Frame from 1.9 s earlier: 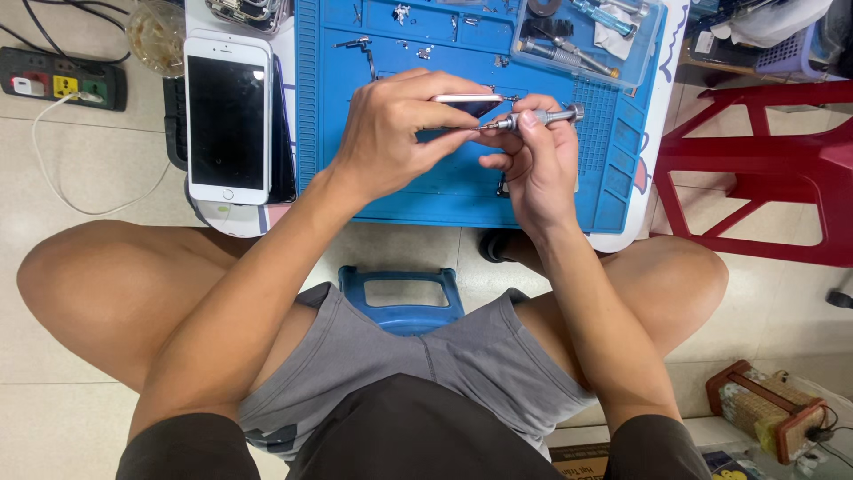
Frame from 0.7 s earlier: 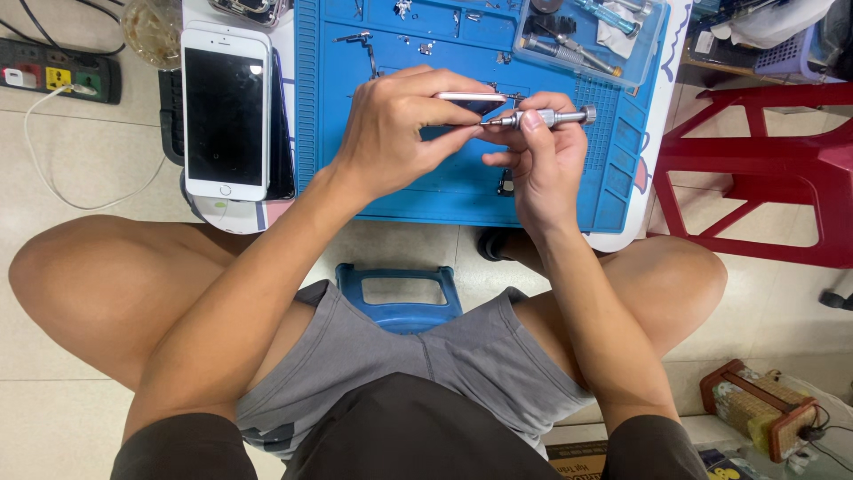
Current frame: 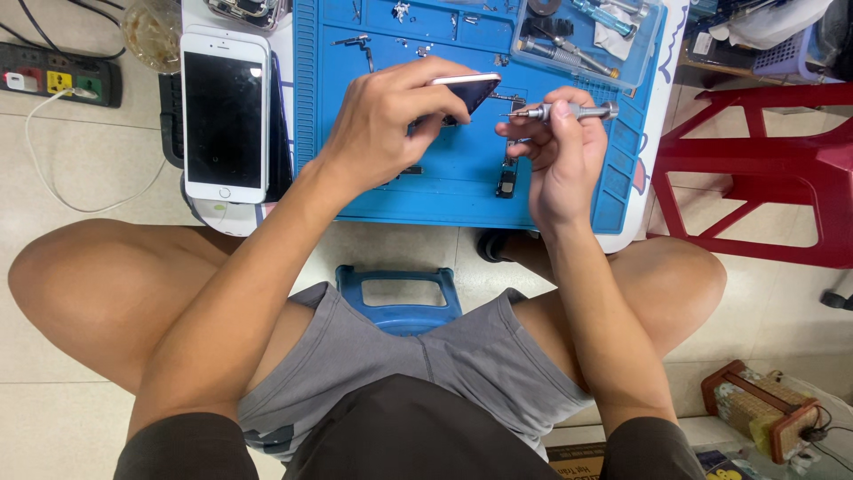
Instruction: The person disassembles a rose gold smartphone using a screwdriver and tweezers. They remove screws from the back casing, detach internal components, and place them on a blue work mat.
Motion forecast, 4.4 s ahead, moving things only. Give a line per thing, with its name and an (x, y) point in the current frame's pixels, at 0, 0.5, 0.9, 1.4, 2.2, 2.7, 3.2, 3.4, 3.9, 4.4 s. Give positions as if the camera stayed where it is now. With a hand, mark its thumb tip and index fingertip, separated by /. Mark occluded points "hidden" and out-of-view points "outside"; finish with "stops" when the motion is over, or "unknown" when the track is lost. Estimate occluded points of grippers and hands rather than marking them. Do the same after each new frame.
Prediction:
silver precision screwdriver: (561, 112) (534, 121) (511, 124) (491, 123) (491, 123) (490, 125) (488, 124) (487, 127) (480, 127) (470, 123)
left hand: (431, 110)/(460, 121) (442, 98)/(446, 22) (436, 128)/(445, 88) (423, 129)/(425, 128) (423, 121)/(432, 122) (426, 122)/(435, 123) (425, 127)/(437, 112) stops
right hand: (559, 104)/(547, 104) (547, 113)/(519, 115) (512, 113)/(507, 115) (477, 121)/(479, 116) (477, 121)/(481, 119) (473, 120)/(478, 120) (470, 122)/(479, 123) (469, 124)/(476, 123) (462, 125)/(473, 122) (460, 119)/(475, 116)

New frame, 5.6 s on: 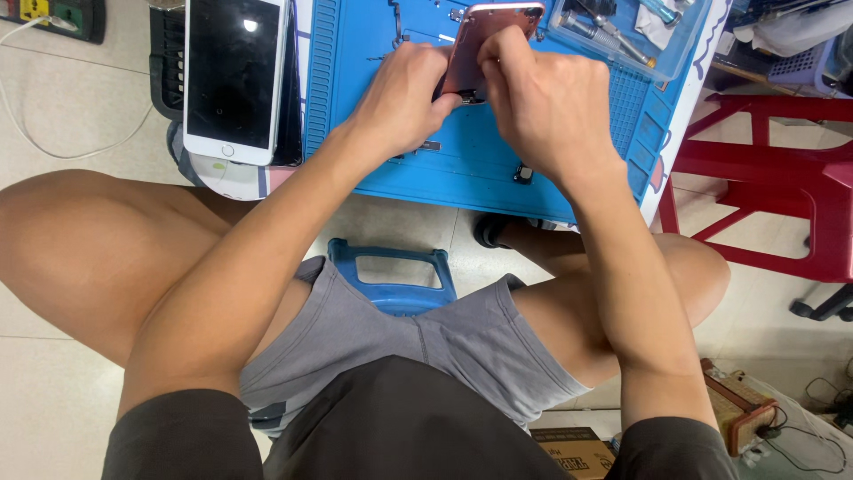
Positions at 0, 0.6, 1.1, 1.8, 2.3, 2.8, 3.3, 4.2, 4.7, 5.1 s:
rose gold phone back casing: (480, 51) (480, 52) (480, 54) (485, 57) (482, 58) (482, 55) (485, 55) (460, 23) (471, 69) (446, 63)
silver precision screwdriver: hidden hidden hidden hidden hidden hidden hidden (629, 115) (579, 122) (569, 137)
left hand: (459, 97)/(444, 98) (458, 100)/(456, 93) (459, 100)/(455, 92) (462, 101)/(448, 95) (460, 99)/(453, 94) (462, 101)/(455, 94) (463, 100)/(456, 92) (502, 97)/(489, 66) (525, 115)/(508, 74) (499, 102)/(493, 68)
right hand: (493, 61)/(501, 60) (485, 66)/(511, 70) (485, 63)/(518, 79) (507, 68)/(526, 68) (496, 78)/(510, 75) (492, 67)/(519, 72) (495, 78)/(501, 74) (717, 61)/(661, 85) (536, 105)/(529, 103) (524, 134)/(510, 113)

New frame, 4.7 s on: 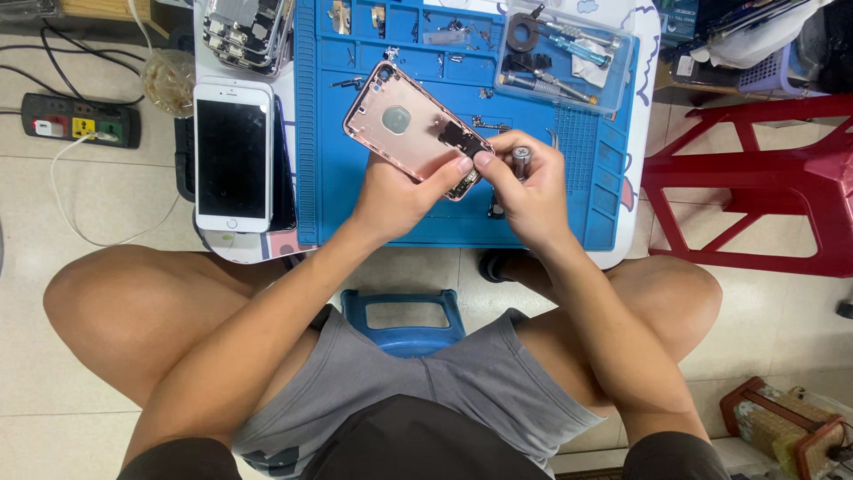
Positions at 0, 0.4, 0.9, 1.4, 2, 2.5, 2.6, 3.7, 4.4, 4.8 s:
rose gold phone back casing: (418, 132) (397, 131) (398, 128) (401, 123) (393, 133) (405, 161) (408, 165) (399, 133) (414, 166) (425, 194)
silver precision screwdriver: (520, 161) (509, 176) (517, 181) (521, 182) (517, 186) (511, 180) (510, 180) (518, 164) (508, 175) (499, 171)
left hand: (467, 163)/(451, 132) (447, 155)/(439, 129) (456, 167)/(450, 154) (451, 182)/(449, 157) (449, 186)/(446, 165) (442, 176)/(434, 183) (446, 177)/(437, 179) (452, 176)/(454, 158) (445, 161)/(447, 156) (450, 173)/(459, 163)
right hand: (479, 152)/(475, 151) (470, 178)/(458, 162) (467, 183)/(457, 158) (475, 183)/(470, 156) (475, 187)/(466, 159) (470, 177)/(453, 155) (470, 174)/(454, 156) (494, 172)/(464, 161) (472, 162)/(457, 151) (473, 164)/(455, 161)

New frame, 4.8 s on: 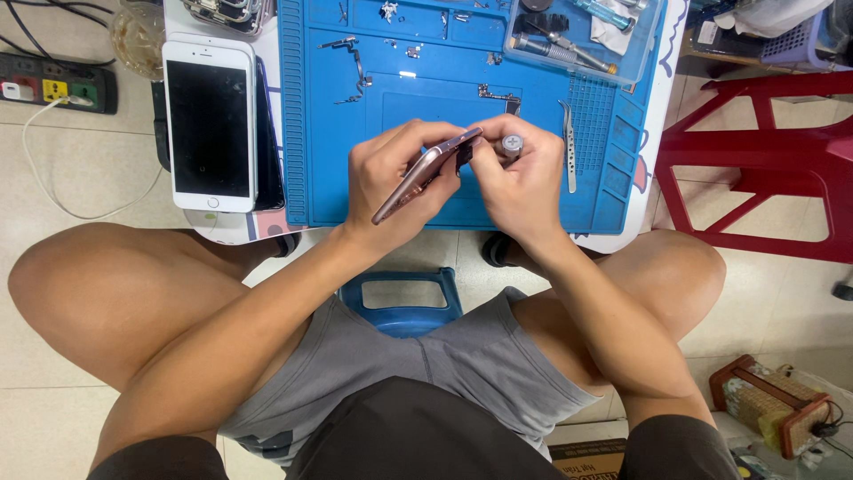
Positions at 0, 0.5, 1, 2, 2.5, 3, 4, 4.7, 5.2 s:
rose gold phone back casing: (426, 173) (397, 127) (408, 142) (409, 143) (496, 204) (472, 195) (467, 189) (464, 188) (470, 180)
silver precision screwdriver: (509, 148) (522, 145) (505, 143) (555, 174) (619, 159) (566, 137) (660, 52) (587, 10) (577, 17)
left hand: (454, 150)/(466, 139) (470, 150)/(456, 133) (466, 153)/(457, 135) (485, 170)/(476, 152) (453, 150)/(456, 77) (471, 127)/(487, 105) (465, 122)/(472, 118) (459, 123)/(466, 120) (456, 124)/(467, 97)
right hand: (479, 140)/(460, 136) (478, 127)/(465, 135) (485, 125)/(472, 133) (495, 144)/(482, 140) (547, 118)/(530, 116) (496, 118)/(491, 109) (649, 22)/(613, 15) (593, 25)/(591, 8) (570, 121)/(584, 125)

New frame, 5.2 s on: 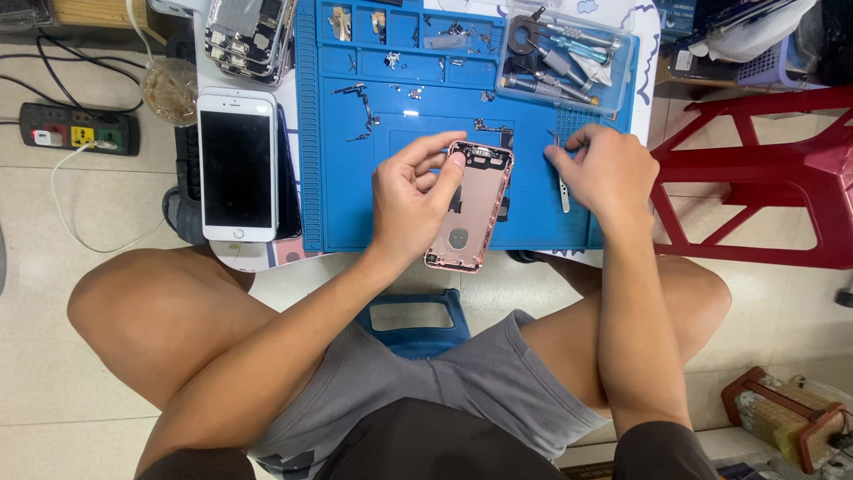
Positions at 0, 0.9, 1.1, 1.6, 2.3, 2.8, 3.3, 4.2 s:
rose gold phone back casing: (469, 207) (455, 218) (453, 220) (454, 219) (454, 219) (455, 222) stops
curved metal tweezers: (561, 176) (495, 172) (490, 177) (491, 178) (486, 181) stops
left hand: (454, 159)/(463, 136) (453, 166)/(460, 149) (454, 167)/(462, 150) (451, 167)/(461, 150) (450, 168)/(459, 155) (451, 171)/(464, 157) (454, 172)/(464, 162) (456, 173)/(467, 164)
right hand: (557, 150)/(570, 153) (489, 168)/(480, 142) (484, 171)/(478, 150) (484, 169)/(476, 156) (480, 169)/(472, 157) (482, 172)/(475, 161) stops

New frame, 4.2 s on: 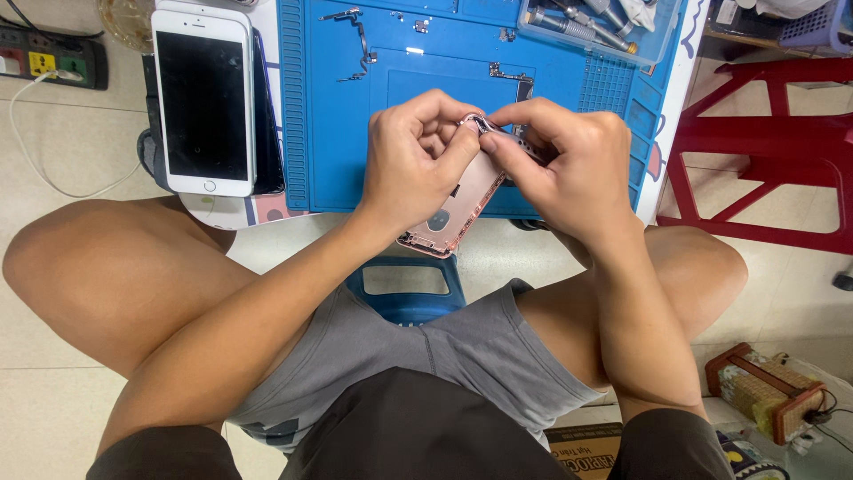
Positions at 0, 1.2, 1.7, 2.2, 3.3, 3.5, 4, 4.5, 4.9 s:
rose gold phone back casing: (460, 189) (463, 188) (462, 189) (464, 188) (464, 192) (453, 174) (451, 163) (454, 162) (453, 156)
curved metal tweezers: (520, 141) (516, 136) (515, 133) (516, 134) (523, 135) (536, 129) (536, 127) (542, 128) (550, 115)
left hand: (466, 125)/(480, 116) (471, 127)/(486, 119) (472, 133)/(488, 123) (474, 133)/(489, 123) (474, 132)/(489, 124) (453, 107)/(467, 99) (442, 85)/(444, 92) (450, 85)/(452, 92) (444, 81)/(445, 85)
right hand: (494, 131)/(492, 121) (501, 133)/(492, 129) (496, 135)/(489, 134) (498, 137)/(491, 134) (502, 135)/(488, 133) (513, 130)/(498, 114) (505, 114)/(503, 102) (508, 116)/(510, 115) (528, 106)/(515, 121)

